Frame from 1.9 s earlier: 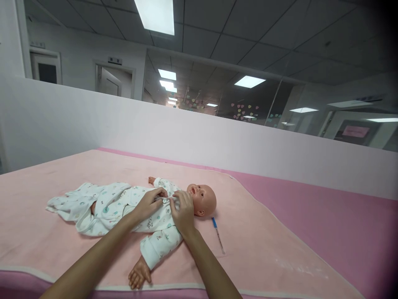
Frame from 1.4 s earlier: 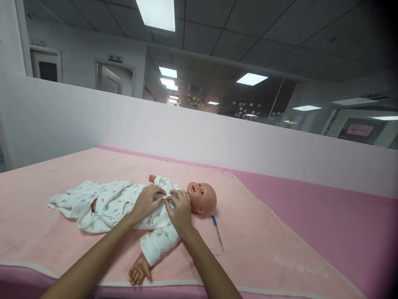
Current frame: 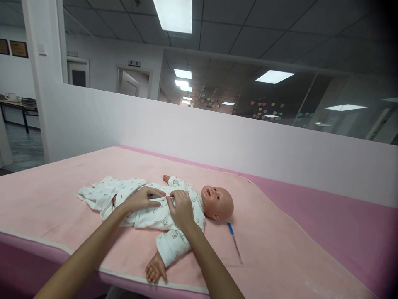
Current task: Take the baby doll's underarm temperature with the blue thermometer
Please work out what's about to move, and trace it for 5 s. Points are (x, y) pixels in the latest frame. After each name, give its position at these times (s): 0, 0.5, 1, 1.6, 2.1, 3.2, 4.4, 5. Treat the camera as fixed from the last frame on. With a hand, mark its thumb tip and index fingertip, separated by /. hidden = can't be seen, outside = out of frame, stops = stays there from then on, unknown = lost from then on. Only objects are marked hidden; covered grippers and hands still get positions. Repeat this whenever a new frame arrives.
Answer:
left hand: (161, 205)/(167, 198) (162, 200)/(166, 200) (160, 203)/(165, 201) (158, 202)/(164, 200) (160, 200)/(165, 196) (162, 202)/(163, 203) (161, 206)/(163, 190) (161, 204)/(163, 199)

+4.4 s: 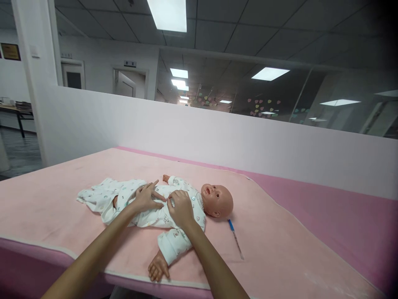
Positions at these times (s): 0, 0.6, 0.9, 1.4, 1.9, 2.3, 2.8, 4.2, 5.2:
blue-capped thermometer: (236, 238) (236, 238) (236, 238) (236, 238) (235, 238) (234, 237) (212, 180) (232, 233) (232, 233)
left hand: (162, 205)/(163, 189) (162, 204)/(164, 199) (162, 203)/(163, 198) (162, 203)/(163, 202) (153, 184)/(158, 182) (183, 184)/(187, 184) (179, 186)/(182, 188) (191, 196)/(193, 197) (192, 200)/(196, 197)
right hand: (170, 199)/(169, 201) (171, 197)/(170, 200) (171, 197)/(170, 200) (171, 197)/(169, 200) (217, 203)/(214, 204) (245, 244)/(243, 250) (227, 173)/(223, 183) (198, 190)/(193, 189) (197, 199)/(192, 192)

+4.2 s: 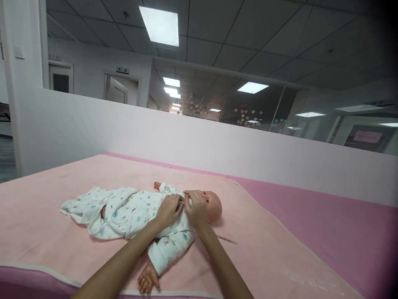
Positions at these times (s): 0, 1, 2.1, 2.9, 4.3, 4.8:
left hand: (182, 203)/(184, 203) (183, 206)/(187, 204) (176, 196)/(178, 198) (170, 204)/(171, 205) (162, 213)/(162, 207) (155, 210)/(153, 209)
right hand: (189, 197)/(184, 196) (188, 205)/(183, 198) (188, 208)/(182, 200) (179, 207)/(177, 208) stops

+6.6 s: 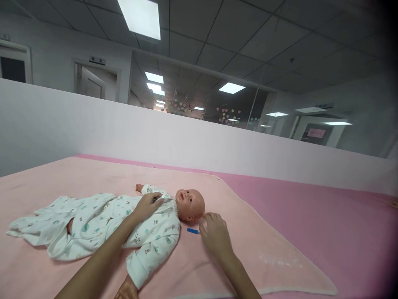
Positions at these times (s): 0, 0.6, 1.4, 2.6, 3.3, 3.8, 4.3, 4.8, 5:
blue-capped thermometer: (200, 233) (186, 202) hidden hidden hidden hidden hidden hidden hidden
right hand: (203, 223)/(200, 220) (195, 203)/(192, 207) (165, 201)/(159, 202) (168, 199)/(165, 201) (199, 185)/(192, 193) (199, 188)/(190, 191) (199, 188)/(190, 190) (198, 190)/(189, 194) (199, 190)/(191, 189)

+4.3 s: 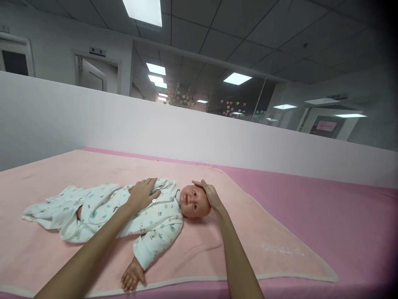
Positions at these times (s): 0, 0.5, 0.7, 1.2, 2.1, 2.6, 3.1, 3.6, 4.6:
left hand: (159, 190)/(159, 180) (159, 189)/(159, 180) (159, 189)/(159, 180) (159, 189)/(159, 180) (159, 189)/(159, 180) (162, 193)/(161, 191) (160, 183)/(162, 187) (161, 184)/(161, 191) (162, 191)/(164, 188)
right hand: (203, 179)/(193, 181) (201, 180)/(193, 185) (202, 180)/(195, 180) (201, 180)/(194, 183) (197, 184)/(194, 186) (212, 180)/(206, 181) (169, 196)/(169, 195) (169, 195)/(167, 196) (187, 190)/(187, 187)

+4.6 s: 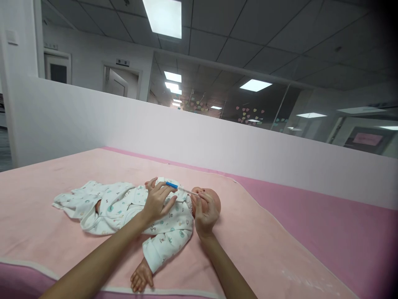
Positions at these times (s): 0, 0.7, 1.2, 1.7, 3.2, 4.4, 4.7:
blue-capped thermometer: (183, 190) (185, 193) (216, 246) hidden (211, 242) stops
left hand: (174, 195)/(176, 193) (166, 190)/(169, 188) (185, 206)/(191, 200) (182, 202)/(187, 200) (179, 197)/(183, 195) (176, 200)/(183, 196) (177, 200)/(182, 198)
right hand: (199, 198)/(199, 194) (200, 200)/(198, 196) (229, 254)/(226, 250) (195, 205)/(191, 213) (184, 201)/(182, 196) stops

